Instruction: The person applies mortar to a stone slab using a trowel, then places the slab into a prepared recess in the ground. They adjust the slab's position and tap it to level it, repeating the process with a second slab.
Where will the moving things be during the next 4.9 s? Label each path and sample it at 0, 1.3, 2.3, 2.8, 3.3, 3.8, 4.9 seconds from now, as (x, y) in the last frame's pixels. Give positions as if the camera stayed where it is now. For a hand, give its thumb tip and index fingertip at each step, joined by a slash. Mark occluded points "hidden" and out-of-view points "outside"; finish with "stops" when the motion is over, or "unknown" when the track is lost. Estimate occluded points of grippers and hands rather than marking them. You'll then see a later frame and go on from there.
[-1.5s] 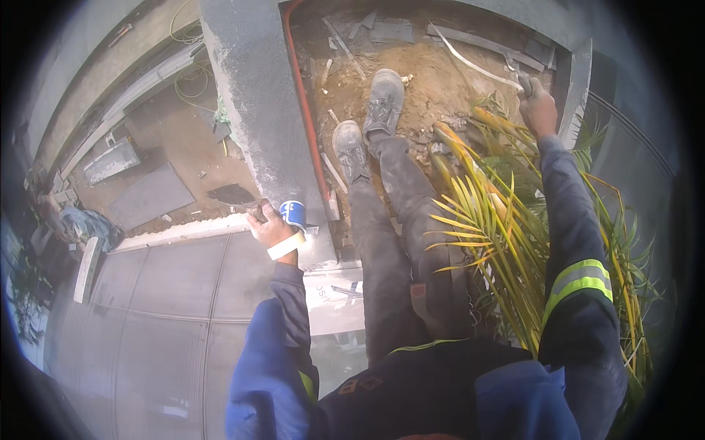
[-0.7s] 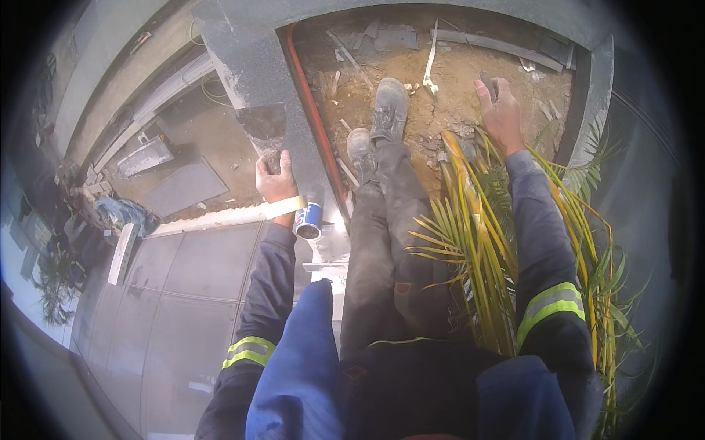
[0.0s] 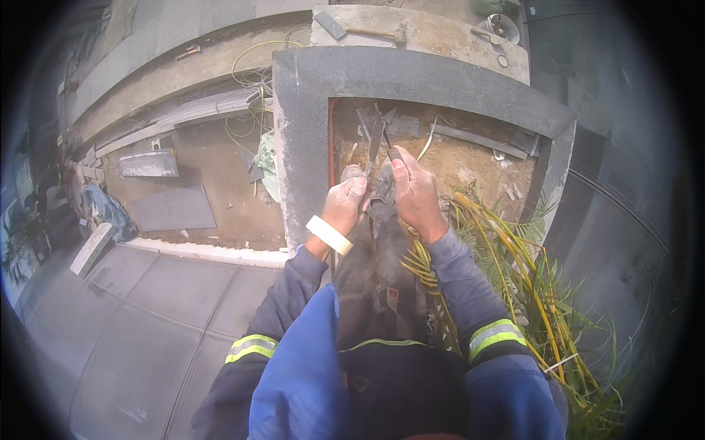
wide metal putty scraper: (374, 145) outside (173, 412) (175, 393) (184, 384) (203, 394) (182, 381)
dark-handled metal trowel: (388, 141) outside outside (204, 420) (219, 427) (251, 427) (338, 437)
left hand: (361, 177)/(372, 190) outside (210, 416)/(277, 400) (208, 408)/(275, 389) (214, 403)/(278, 378) (221, 410)/(299, 386) (233, 409)/(309, 375)

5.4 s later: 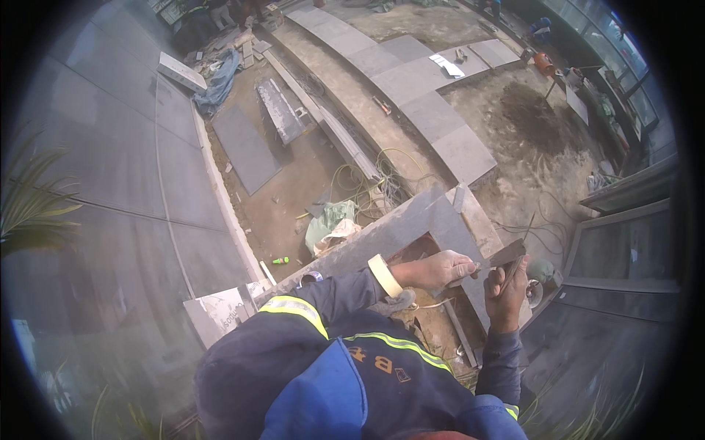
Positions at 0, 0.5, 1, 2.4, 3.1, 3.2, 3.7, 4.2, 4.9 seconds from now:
wide metal putty scraper: (501, 257) (496, 225) (509, 263) (517, 249) (519, 242) (505, 221) (512, 228) (515, 230) (524, 232)
dark-handled metal trowel: (522, 244) (511, 248) (531, 248) (531, 244) (534, 240) (513, 244) (523, 241) (542, 216) (559, 204)
left hand: (473, 260)/(473, 278) (477, 242)/(473, 259) (484, 269)/(476, 279) (496, 260)/(484, 272) (496, 246)/(491, 259) (492, 234)/(489, 250) (490, 242)/(484, 255) (496, 239)/(493, 246) (496, 240)/(492, 240)
right hand: (525, 262)/(504, 264) (509, 270)/(501, 274) (506, 275)/(517, 267) (513, 269)/(529, 253) (522, 260)/(539, 240) (508, 269)/(524, 247) (508, 266)/(526, 244) (522, 246)/(546, 226) (541, 235)/(568, 222)

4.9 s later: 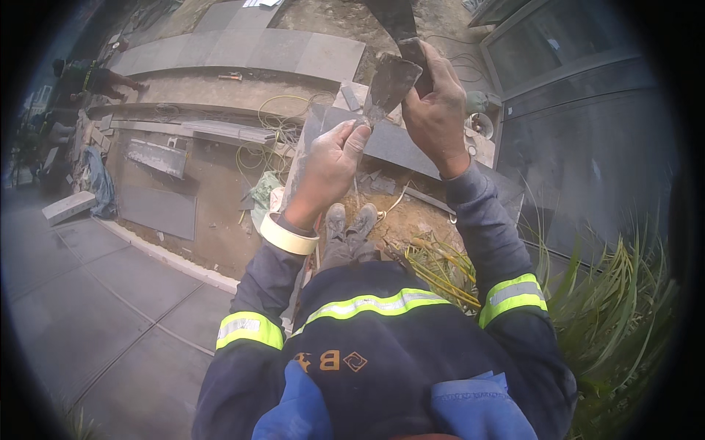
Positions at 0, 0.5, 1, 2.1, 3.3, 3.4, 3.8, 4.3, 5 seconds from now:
wide metal putty scraper: (387, 90) (351, 81) (385, 121) (343, 139) (421, 155) (420, 162) (424, 165) stops
dark-handled metal trowel: (401, 31) (388, 99) (389, 85) (429, 162) (440, 158) (434, 166) (425, 170) (426, 167) (426, 164)
left hand: (355, 124)/(360, 125) (342, 121)/(357, 128) (356, 143)/(366, 152) (327, 148)/(327, 138) (411, 160)/(406, 161) (415, 169)/(413, 173) (420, 176)/(418, 181) stops
right hand: (407, 79)/(430, 41) (390, 140)/(404, 105) (391, 146)/(399, 113) (427, 170)/(433, 162) (440, 163)/(442, 160) (435, 169)/(437, 165) (426, 178)/(429, 174) (427, 175)/(430, 170) (428, 169)/(431, 165)

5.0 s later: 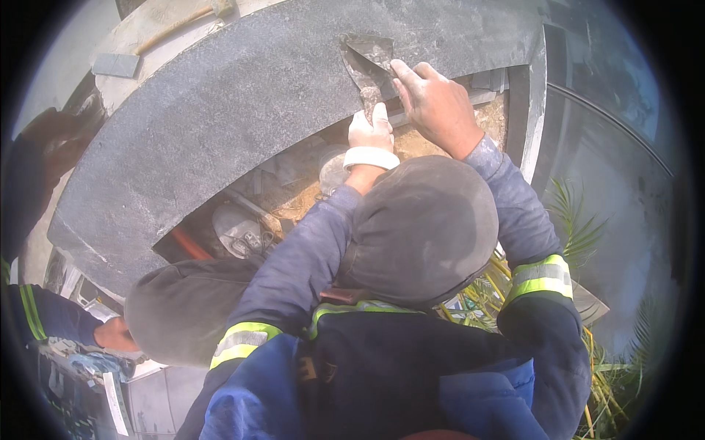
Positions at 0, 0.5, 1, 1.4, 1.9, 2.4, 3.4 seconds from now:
dark-handled metal trowel: (378, 68) (369, 98) (387, 80) (397, 73) (393, 78) (389, 96) (378, 47)
left hand: (382, 105)/(383, 117) (377, 105)/(375, 114) (378, 101)/(379, 115) (379, 99)/(379, 114) (380, 101)/(380, 115) (376, 98)/(380, 115) (363, 93)/(370, 112)
right hand: (399, 84)/(397, 64) (391, 102)/(388, 82) (408, 99)/(407, 80) (411, 86)/(412, 71) (413, 90)/(414, 76) (411, 108)/(412, 91) (387, 75)/(390, 60)

